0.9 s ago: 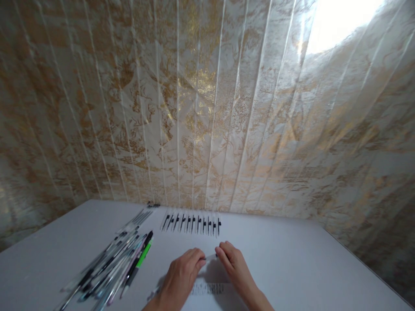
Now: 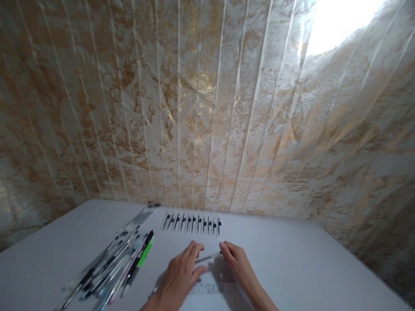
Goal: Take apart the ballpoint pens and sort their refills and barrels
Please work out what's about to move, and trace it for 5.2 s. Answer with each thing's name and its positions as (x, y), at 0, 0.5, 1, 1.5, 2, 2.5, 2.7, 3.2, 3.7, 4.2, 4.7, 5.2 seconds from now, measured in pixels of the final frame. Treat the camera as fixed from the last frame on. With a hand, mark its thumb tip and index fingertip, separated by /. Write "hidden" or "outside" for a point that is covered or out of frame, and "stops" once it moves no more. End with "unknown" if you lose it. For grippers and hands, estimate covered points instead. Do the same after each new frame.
clear pen barrel: (207, 257) (208, 257) (208, 255) (210, 255) (207, 250) (202, 253) (208, 247) (210, 255) (225, 226) (224, 227) stops
black ink refill: (205, 258) (206, 258) (205, 257) (208, 255) (209, 249) (217, 244) (250, 238) (215, 249) (227, 228) (226, 228) stops
left hand: (198, 265)/(204, 257) (196, 266)/(201, 259) (196, 255)/(198, 271) (196, 263)/(199, 269) (201, 258)/(205, 265) (200, 255)/(203, 258) (203, 251)/(203, 262) (214, 262)/(215, 278) (214, 266)/(214, 267) (211, 263)/(211, 261) (203, 255)/(206, 253) (197, 250)/(203, 240)
right hand: (220, 242)/(228, 258) (221, 242)/(228, 256) (221, 245)/(226, 255) (224, 245)/(231, 255) (217, 245)/(213, 244) (236, 231)/(231, 235) (257, 223)/(255, 232) (212, 251)/(210, 256) (222, 220)/(224, 220) (220, 220)/(222, 217) (223, 220)/(221, 217) (192, 268)/(193, 264)

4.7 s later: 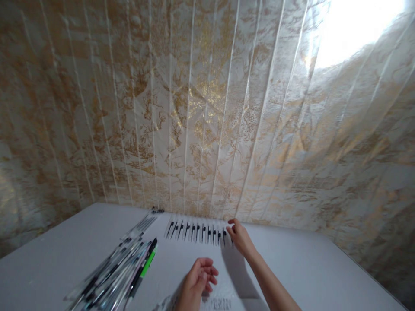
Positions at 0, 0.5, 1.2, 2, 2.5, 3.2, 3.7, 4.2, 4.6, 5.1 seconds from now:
clear pen barrel: hidden hidden hidden hidden hidden (144, 217) (166, 209) (220, 287) (222, 285) (214, 283)
black ink refill: hidden hidden hidden hidden hidden hidden (165, 211) (217, 288) (219, 286) (211, 284)
small black pen cap: hidden hidden hidden hidden hidden hidden (175, 200) (237, 280) (235, 279) (232, 277)
left hand: (209, 267)/(212, 265) (203, 262)/(209, 250) (213, 278)/(214, 259) (213, 281)/(214, 260) (213, 281)/(214, 261) (146, 217)/(146, 216) (163, 219)/(164, 223) unknown
right hand: (228, 229)/(226, 226) (198, 281)/(199, 277) (237, 229)/(234, 230) (238, 236)/(231, 226) (235, 234)/(230, 226) (252, 261)/(250, 260) (249, 257)/(248, 261) (232, 266)/(241, 286) (234, 266)/(242, 284) (232, 269)/(238, 286)

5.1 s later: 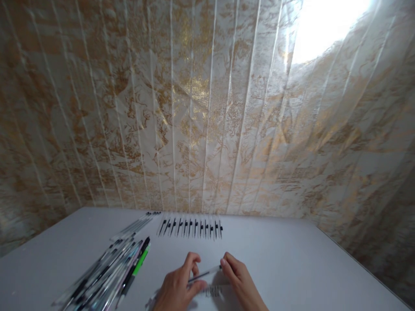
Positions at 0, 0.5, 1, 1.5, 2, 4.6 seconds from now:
clear pen barrel: (205, 274) (208, 272) (210, 269) (208, 263) (209, 264) (224, 230)
black ink refill: (202, 275) (205, 273) (207, 270) (204, 265) (213, 263) (226, 230)
left hand: (197, 280)/(200, 274) (195, 281)/(201, 275) (196, 274)/(199, 282) (193, 267)/(199, 269) (197, 273)/(207, 266) (189, 253)/(193, 241)
right hand: (221, 259)/(228, 274) (224, 255)/(231, 273) (225, 256)/(230, 271) (224, 260)/(224, 259) (223, 257)/(218, 259) (226, 219)/(224, 219)

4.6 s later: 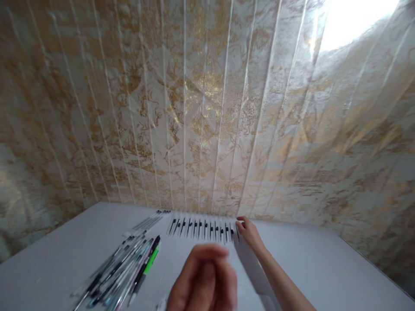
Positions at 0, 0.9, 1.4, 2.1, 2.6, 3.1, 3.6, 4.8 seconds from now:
left hand: (202, 259)/(205, 245) (213, 253)/(218, 244) (212, 254)/(217, 246) stops
right hand: (237, 221)/(234, 222) (238, 219)/(239, 225) (246, 233)/(238, 226) (242, 228)/(238, 223) (242, 226)/(238, 223) (241, 225)/(237, 222) (242, 227)/(237, 221) (254, 249)/(251, 243)

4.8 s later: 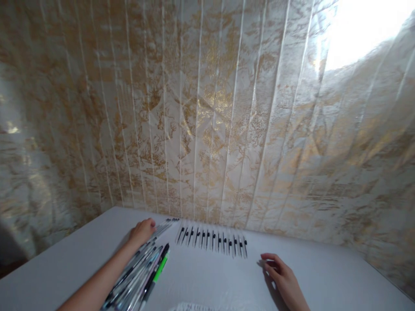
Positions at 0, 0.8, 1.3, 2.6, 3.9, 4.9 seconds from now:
clear pen barrel: hidden (233, 282) (236, 285) (234, 273) (241, 296) (236, 280)
black ink refill: hidden (229, 284) (232, 286) (229, 277) (251, 278) (238, 280)
small black pen cap: hidden (248, 277) (248, 279) (258, 266) hidden hidden
right hand: (265, 265)/(262, 258) (243, 262)/(252, 284) (241, 270)/(253, 285) (256, 263)/(259, 267) (266, 248)/(259, 260) (234, 274)/(232, 281)

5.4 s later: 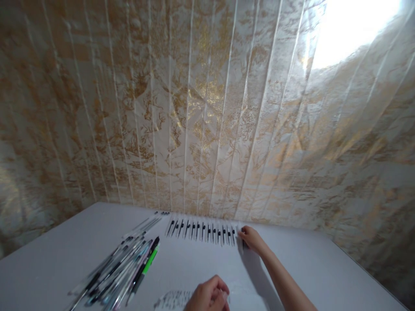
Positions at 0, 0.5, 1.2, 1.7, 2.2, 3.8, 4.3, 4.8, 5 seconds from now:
left hand: (230, 293)/(227, 296) (229, 297)/(228, 298) (205, 257)/(209, 251) (207, 264)/(208, 251) (209, 267)/(211, 256) unknown

